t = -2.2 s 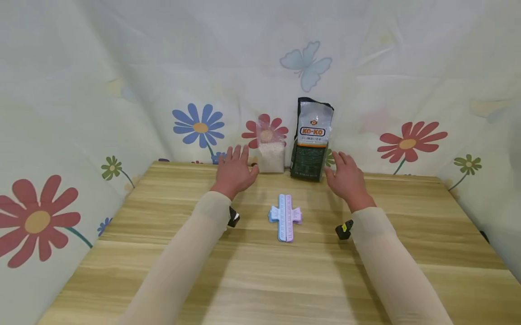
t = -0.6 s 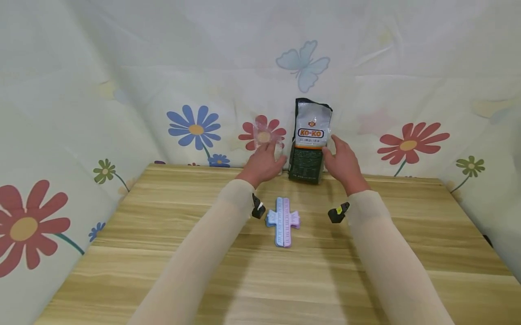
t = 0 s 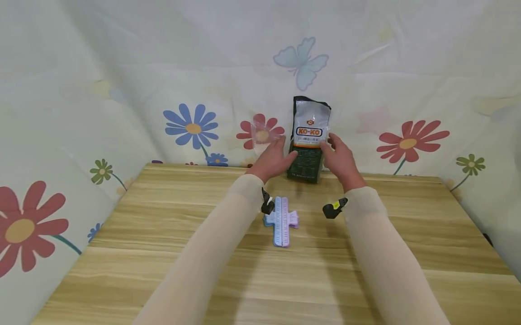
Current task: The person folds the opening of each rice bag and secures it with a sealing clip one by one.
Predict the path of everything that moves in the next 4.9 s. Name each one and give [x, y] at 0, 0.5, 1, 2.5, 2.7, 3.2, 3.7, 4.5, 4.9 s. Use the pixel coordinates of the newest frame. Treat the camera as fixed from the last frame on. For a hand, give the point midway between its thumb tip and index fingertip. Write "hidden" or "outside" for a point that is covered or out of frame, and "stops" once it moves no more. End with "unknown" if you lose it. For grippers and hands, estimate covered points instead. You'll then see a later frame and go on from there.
green and silver KO-KO rice bag: [309, 141] [309, 142] [307, 144] [306, 151] [306, 151] [304, 151] [299, 149] [271, 162] [253, 169]
left hand: [284, 144] [293, 138] [290, 127] [288, 131] [287, 131] [286, 126] [282, 123] [252, 129] [230, 134]
right hand: [320, 137] [322, 135] [322, 136] [318, 129] [318, 130] [317, 126] [314, 124] [288, 134] [268, 140]

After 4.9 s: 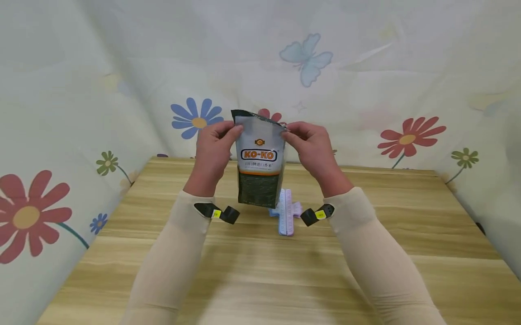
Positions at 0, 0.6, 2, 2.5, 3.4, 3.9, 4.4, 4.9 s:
green and silver KO-KO rice bag: [260, 162] [242, 176] [241, 183] stops
left hand: [238, 128] [218, 145] [233, 147] [231, 147] [235, 152] [235, 152] [231, 147] [230, 147]
right hand: [276, 134] [255, 149] [248, 155] [248, 156] [246, 158] [240, 154] [240, 156] [243, 158]

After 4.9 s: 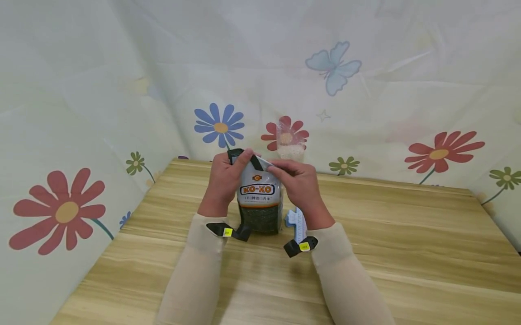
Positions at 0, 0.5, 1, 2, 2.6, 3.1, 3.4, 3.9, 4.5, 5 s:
right hand: [263, 165] [264, 164] [264, 162] [269, 163] [285, 161] [293, 164] [295, 168] [299, 179] [302, 197] [307, 202]

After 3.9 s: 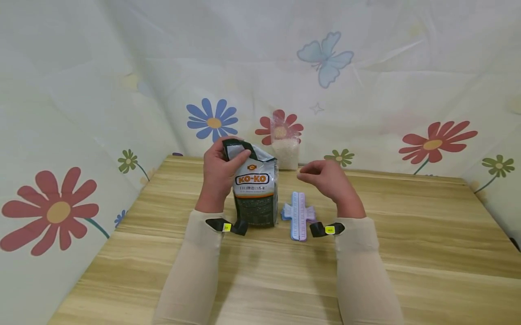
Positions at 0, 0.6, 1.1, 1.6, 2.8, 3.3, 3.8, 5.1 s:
purple sealing clip: [304, 215] [304, 215] [304, 215] [304, 215] [307, 215] [312, 205] [312, 193] [309, 175]
right hand: [293, 174] [297, 191] [302, 196] [305, 202] [306, 206] [309, 195] [310, 187] [308, 169]

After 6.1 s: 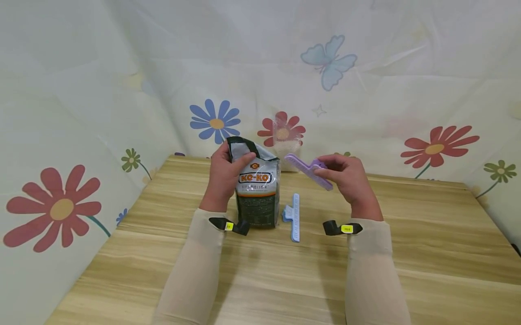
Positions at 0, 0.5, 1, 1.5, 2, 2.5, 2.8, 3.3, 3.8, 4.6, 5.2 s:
purple sealing clip: [310, 172] [307, 170] [306, 169] [304, 169] [298, 169] [291, 168] [289, 167] [285, 166] [282, 165] [277, 164] [273, 163]
right hand: [309, 166] [308, 165] [307, 164] [305, 163] [299, 163] [292, 163] [289, 163] [286, 162] [284, 161] [280, 161] [277, 160]

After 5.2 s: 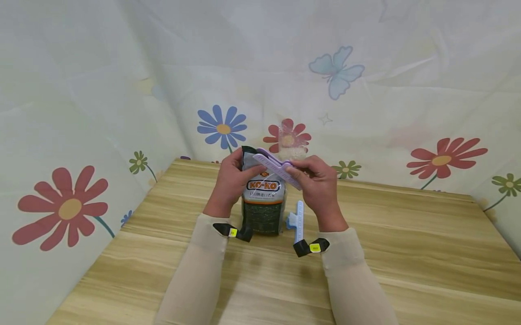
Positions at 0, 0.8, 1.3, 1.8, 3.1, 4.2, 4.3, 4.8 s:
purple sealing clip: [279, 169] [276, 167] [274, 167] [274, 167] [267, 157] [268, 156] [268, 156] [270, 152]
left hand: [258, 161] [262, 162] [263, 163] [264, 164] [255, 158] [248, 186] [248, 186] [249, 181]
right hand: [283, 166] [281, 165] [280, 166] [279, 165] [280, 167] [272, 188] [272, 190] [269, 187]

